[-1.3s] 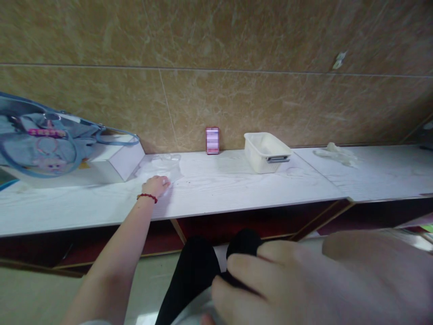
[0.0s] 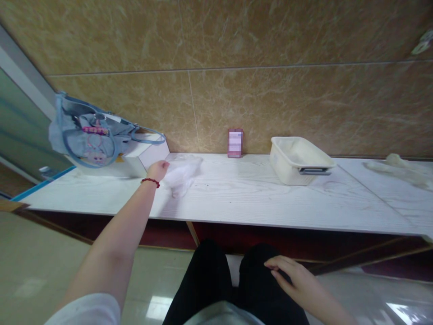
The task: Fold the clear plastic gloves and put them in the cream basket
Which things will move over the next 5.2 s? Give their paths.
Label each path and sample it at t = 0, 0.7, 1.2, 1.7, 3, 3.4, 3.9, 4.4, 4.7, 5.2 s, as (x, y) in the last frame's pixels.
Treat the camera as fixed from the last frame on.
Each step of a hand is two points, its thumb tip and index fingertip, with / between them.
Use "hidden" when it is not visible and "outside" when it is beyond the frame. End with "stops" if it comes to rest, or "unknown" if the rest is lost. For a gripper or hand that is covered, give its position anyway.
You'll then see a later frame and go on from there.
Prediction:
clear plastic glove: (181, 174) (184, 168) (215, 173) (228, 186) (240, 167) (239, 175) (237, 175) stops
left hand: (169, 165)/(168, 167) (171, 151)/(172, 153) (228, 182)/(223, 187) (229, 208)/(233, 207) (223, 171)/(223, 170) (224, 187)/(225, 189) (221, 183)/(220, 185) (223, 184)/(224, 184) (226, 185)/(224, 179) (224, 185)/(223, 180)
right hand: (274, 271)/(265, 267) (278, 268)/(268, 263) (258, 217)/(258, 203) (249, 203)/(246, 200) (255, 174)/(251, 174) (253, 193)/(250, 193) (253, 191)/(251, 191) (248, 184)/(244, 182) (232, 184)/(230, 182) (232, 184)/(231, 185)

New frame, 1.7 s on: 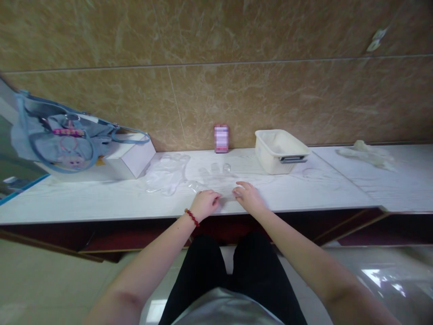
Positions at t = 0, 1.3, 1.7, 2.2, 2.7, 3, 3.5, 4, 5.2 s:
clear plastic glove: (215, 181) (226, 162) (226, 169) (224, 169) (224, 169) (221, 168) (221, 170) (215, 168) (221, 174)
left hand: (218, 201)/(221, 200) (210, 167)/(210, 165) (212, 182)/(213, 184) (209, 179)/(209, 180) (211, 179)/(212, 179) (213, 179)/(212, 174) (212, 179)/(211, 176) (189, 173)/(189, 171) (219, 176)/(214, 174)
right hand: (237, 194)/(233, 192) (240, 167)/(237, 167) (240, 185)/(237, 185) (240, 183)/(238, 184) (234, 177)/(231, 176) (219, 178)/(217, 177) (219, 178)/(218, 179) (244, 162)/(244, 164) (219, 192)/(217, 191)

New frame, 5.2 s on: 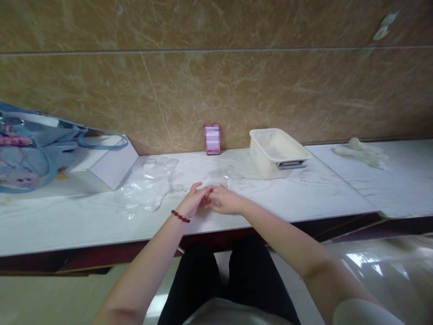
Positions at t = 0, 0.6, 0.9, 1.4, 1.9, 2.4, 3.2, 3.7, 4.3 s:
clear plastic glove: (212, 183) (217, 186) (215, 189) (221, 192) (216, 176) (215, 152) (212, 187) (212, 178) (215, 175)
left hand: (210, 187)/(205, 183) (207, 200)/(202, 185) (200, 201)/(205, 199) (212, 179)/(207, 182) (205, 162)/(205, 165) (201, 135)/(200, 137) (197, 185)/(194, 181) unknown
right hand: (211, 206)/(208, 205) (218, 208)/(209, 192) (225, 196)/(222, 195) (238, 191)/(232, 188) (228, 158)/(228, 157) (228, 137)/(225, 136) (233, 198)/(226, 195) (223, 186)/(219, 183) (215, 184)/(210, 182)

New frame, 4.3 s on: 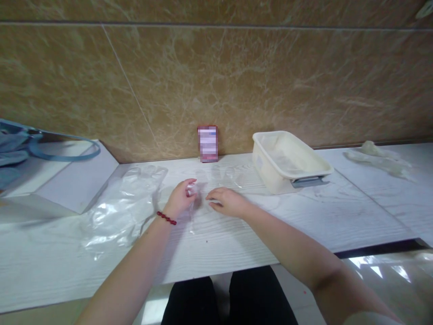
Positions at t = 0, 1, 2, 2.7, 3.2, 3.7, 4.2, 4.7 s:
clear plastic glove: (211, 191) (214, 197) (219, 196) (216, 197) (217, 202) (219, 200) (218, 191) (217, 176)
left hand: (198, 194)/(197, 180) (197, 194)/(203, 188) (195, 195)/(199, 190) (194, 196)/(198, 192) (189, 235)/(197, 225) (196, 223)/(199, 222) (198, 210)/(200, 205) (201, 171)/(201, 172)
right hand: (211, 204)/(206, 201) (226, 184)/(223, 177) (243, 177)/(244, 177) (231, 175)/(226, 172) (246, 208)/(240, 201) (239, 238)/(235, 216) (239, 199)/(238, 198) (233, 169)/(233, 170)

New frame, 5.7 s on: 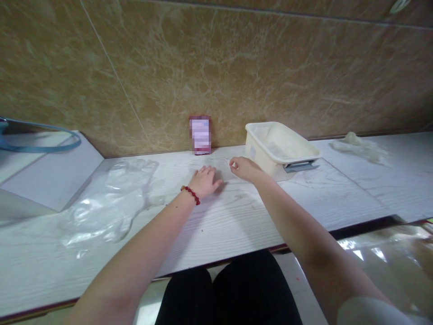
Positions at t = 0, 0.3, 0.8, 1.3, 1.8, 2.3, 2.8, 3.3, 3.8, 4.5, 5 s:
left hand: (221, 180)/(215, 170) (226, 188)/(218, 174) (217, 184)/(216, 173) (216, 179)/(217, 169) (214, 178)/(218, 172) (198, 166)/(209, 164) (198, 176)/(205, 162) (193, 168)/(197, 168) (207, 173)/(203, 166) (212, 173)/(200, 157) (213, 175)/(214, 173)
right hand: (232, 167)/(231, 166) (232, 179)/(229, 175) (230, 179)/(228, 177) (228, 172)/(227, 173) (231, 181)/(226, 161) (231, 158)/(221, 162) (225, 170)/(218, 165) (228, 168)/(229, 166) (236, 153)/(227, 157) (220, 167)/(219, 168) (216, 177)/(215, 174)

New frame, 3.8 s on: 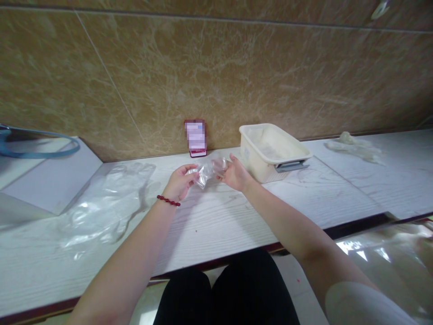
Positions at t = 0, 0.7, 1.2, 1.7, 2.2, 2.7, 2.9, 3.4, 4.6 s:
clear plastic glove: (210, 170) (210, 171) (210, 177) (207, 179) (210, 177) (210, 181) (214, 187) (264, 127) hidden
left hand: (201, 174)/(197, 168) (206, 175)/(194, 159) (206, 176)/(208, 175) (197, 172)/(200, 173) (207, 185)/(206, 174) (205, 189)/(208, 166) (206, 194)/(211, 174) (207, 188)/(208, 177) (207, 188)/(210, 182)
right hand: (229, 155)/(221, 159) (212, 169)/(213, 170) (209, 178)/(209, 176) (216, 172)/(214, 173) (212, 179)/(212, 165) (213, 185)/(210, 179) (220, 189)/(217, 187) (272, 122)/(272, 121) unknown

